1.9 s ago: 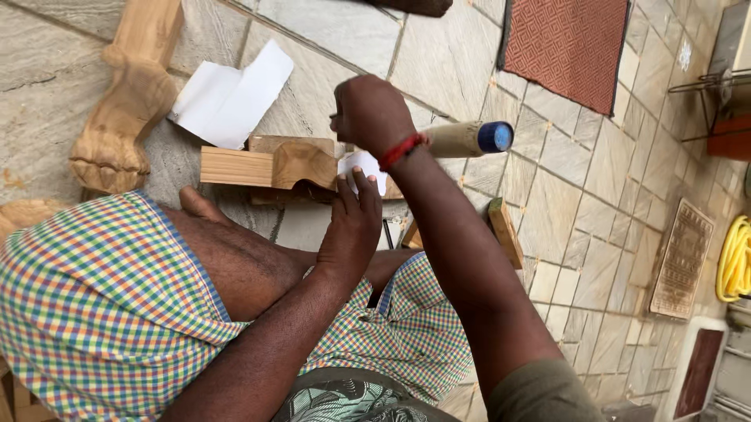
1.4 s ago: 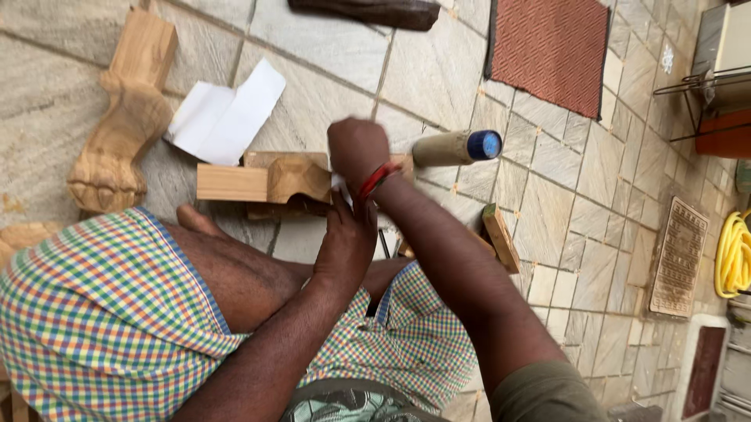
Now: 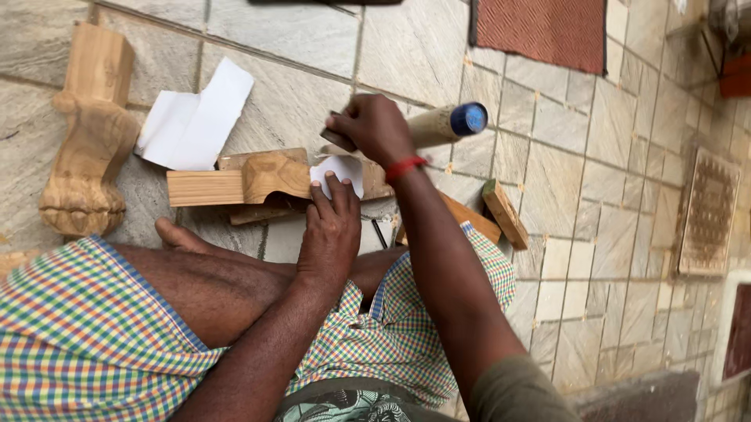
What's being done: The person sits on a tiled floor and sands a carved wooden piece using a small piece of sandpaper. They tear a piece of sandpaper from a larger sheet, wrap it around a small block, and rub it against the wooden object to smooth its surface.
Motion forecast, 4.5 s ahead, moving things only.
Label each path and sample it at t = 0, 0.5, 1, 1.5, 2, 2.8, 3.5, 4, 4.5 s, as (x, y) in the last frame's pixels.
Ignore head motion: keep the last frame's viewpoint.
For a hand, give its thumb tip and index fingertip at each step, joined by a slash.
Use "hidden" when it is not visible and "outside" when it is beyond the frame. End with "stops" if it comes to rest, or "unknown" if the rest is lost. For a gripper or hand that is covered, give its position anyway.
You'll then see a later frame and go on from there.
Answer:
small dark reddish-brown sandpaper block: (339, 140) (338, 148) (345, 141) (352, 141) (359, 142) (358, 145) (362, 161) (346, 137) (337, 142)
right hand: (327, 126)/(341, 133) (336, 127)/(352, 134) (343, 124)/(354, 139) (356, 127)/(360, 144) (357, 124)/(360, 143) (357, 131)/(359, 145) (368, 137)/(369, 154) (344, 134)/(350, 143) (343, 129)/(355, 135)

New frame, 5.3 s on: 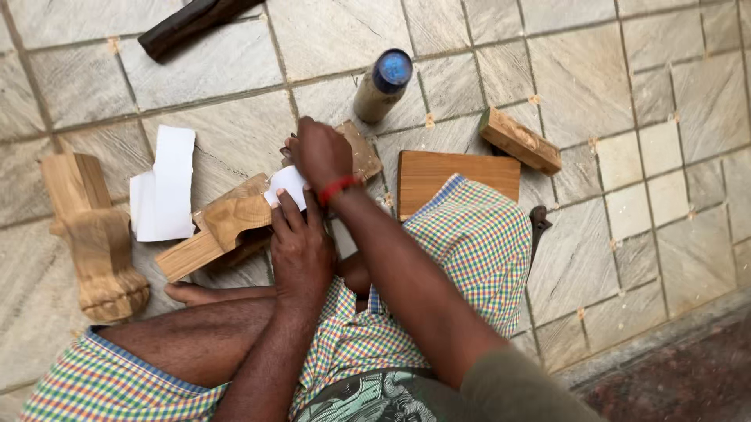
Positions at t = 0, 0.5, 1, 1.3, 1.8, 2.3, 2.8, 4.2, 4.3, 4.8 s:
small dark reddish-brown sandpaper block: (287, 152) (319, 150) (325, 136) (325, 136) (325, 136) (325, 136) (325, 136) (281, 150) (284, 138) (318, 150)
left hand: (312, 231)/(299, 188) (314, 233)/(297, 189) (307, 222)/(294, 182) (312, 224)/(289, 184) (294, 221)/(288, 185) (291, 218)/(287, 187) (295, 216)/(285, 186) (300, 223)/(289, 182) (302, 223)/(290, 183) (289, 203)/(300, 189)
right hand: (282, 140)/(299, 142) (318, 147)/(332, 147) (312, 195)/(289, 156) (310, 201)/(291, 155) (310, 207)/(285, 155) (309, 205)/(285, 158) (312, 208)/(292, 142) (287, 142)/(300, 143) (296, 132)/(308, 137) (339, 189)/(350, 172)

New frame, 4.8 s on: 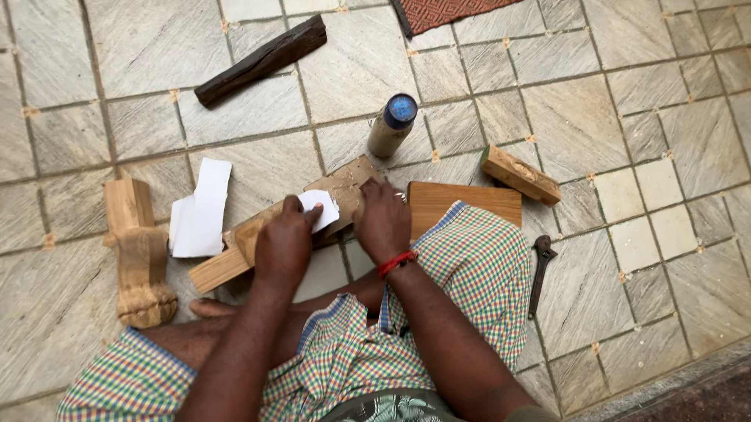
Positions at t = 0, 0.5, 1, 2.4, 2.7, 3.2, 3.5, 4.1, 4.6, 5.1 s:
carved wooden furniture leg: (255, 240) (280, 235) (275, 226) (272, 206) (277, 212) (289, 200) (295, 189) (308, 216) (306, 218) (305, 211)
small white paper piece: (318, 209) (318, 209) (322, 195) (319, 164) (322, 168) (318, 163) (279, 153) (248, 199) stops
small dark reddish-brown sandpaper block: (344, 172) (373, 178) (373, 178) (373, 178) (373, 178) (373, 178) (373, 178) (373, 178) (364, 170) (299, 163)
left hand: (308, 221)/(319, 210) (300, 204)/(316, 200) (306, 199)/(317, 192) (293, 171)/(304, 162) (295, 173)/(306, 163) (301, 165)/(301, 157) (282, 175)/(262, 163) (262, 219)/(243, 213) (269, 219)/(252, 213) (266, 220)/(253, 214)
right hand: (354, 212)/(365, 198) (235, 265)/(234, 273) (237, 247)/(269, 236) (259, 202)/(277, 195) (263, 200)/(280, 199) (259, 201)/(287, 201) (287, 221)/(314, 207) (313, 228)/(304, 189) (363, 170)/(372, 158) (304, 161)/(308, 153)

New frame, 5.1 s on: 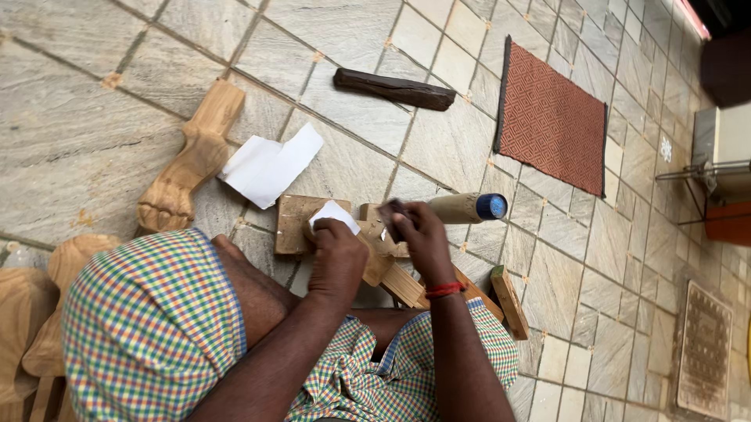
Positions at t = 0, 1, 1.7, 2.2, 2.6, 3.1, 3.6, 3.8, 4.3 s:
small white paper piece: (333, 218) (346, 220) (353, 231) (358, 233) (357, 232) (358, 224) (356, 236) (350, 224) (351, 225)
small dark reddish-brown sandpaper block: (392, 217) (360, 202) (371, 226) (371, 222) (371, 219) (371, 215) (375, 224) (359, 211) (359, 207)
left hand: (333, 245)/(325, 232) (338, 241)/(344, 216) (345, 246)/(349, 222) (348, 247)/(351, 221) (354, 250)/(351, 225) (351, 249)/(351, 229) (348, 247)/(352, 223) stops
right hand: (398, 218)/(399, 213) (368, 196)/(377, 204) (378, 218)/(386, 220) (377, 218)/(388, 219) (372, 216)/(383, 216) (373, 217)/(384, 218) (372, 216)/(383, 219) (366, 208)/(377, 210) (358, 198)/(373, 201)

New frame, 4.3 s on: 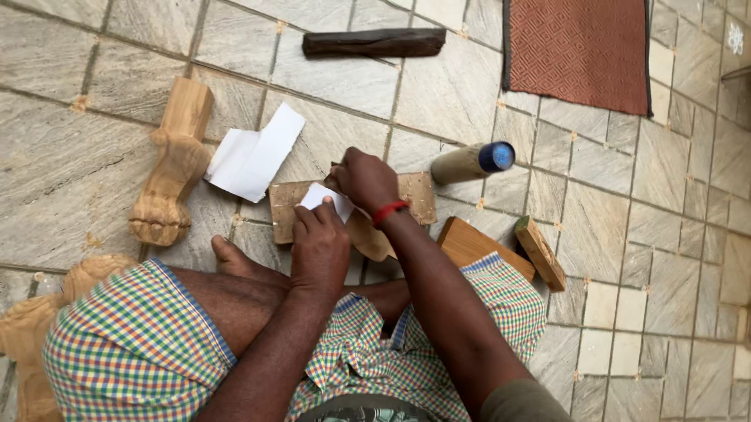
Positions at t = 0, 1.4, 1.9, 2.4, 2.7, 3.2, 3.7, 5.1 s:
left hand: (326, 228)/(321, 198) (334, 232)/(322, 207) (335, 236)/(326, 211) (328, 233)/(317, 211) (327, 228)/(314, 207) (332, 229)/(321, 208) (331, 230)/(320, 219) (329, 227)/(315, 216)
right hand: (330, 171)/(348, 171) (331, 171)/(334, 161) (315, 178)/(326, 165) (313, 188)/(320, 170) (315, 176)/(319, 164) (312, 179)/(317, 160) (316, 180)/(327, 164) (318, 179)/(335, 168)

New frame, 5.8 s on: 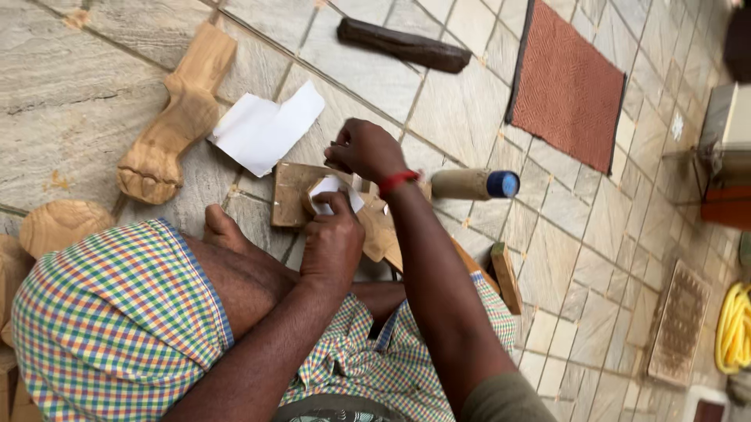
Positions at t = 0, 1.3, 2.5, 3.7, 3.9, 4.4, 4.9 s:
small dark reddish-brown sandpaper block: (338, 158) (331, 159) (341, 158) (363, 179) (364, 182) (359, 159) (340, 157)
left hand: (329, 216)/(322, 197) (330, 214)/(322, 198) (329, 210)/(318, 192) (336, 201)/(337, 174) (340, 201)/(334, 176) (332, 208)/(323, 189) (338, 204)/(328, 188)
right hand: (328, 158)/(343, 153) (336, 156)/(349, 149) (336, 150)/(350, 149) (361, 164)/(373, 167) (366, 169)/(378, 168) (355, 157)/(368, 160) (338, 160)/(353, 160)

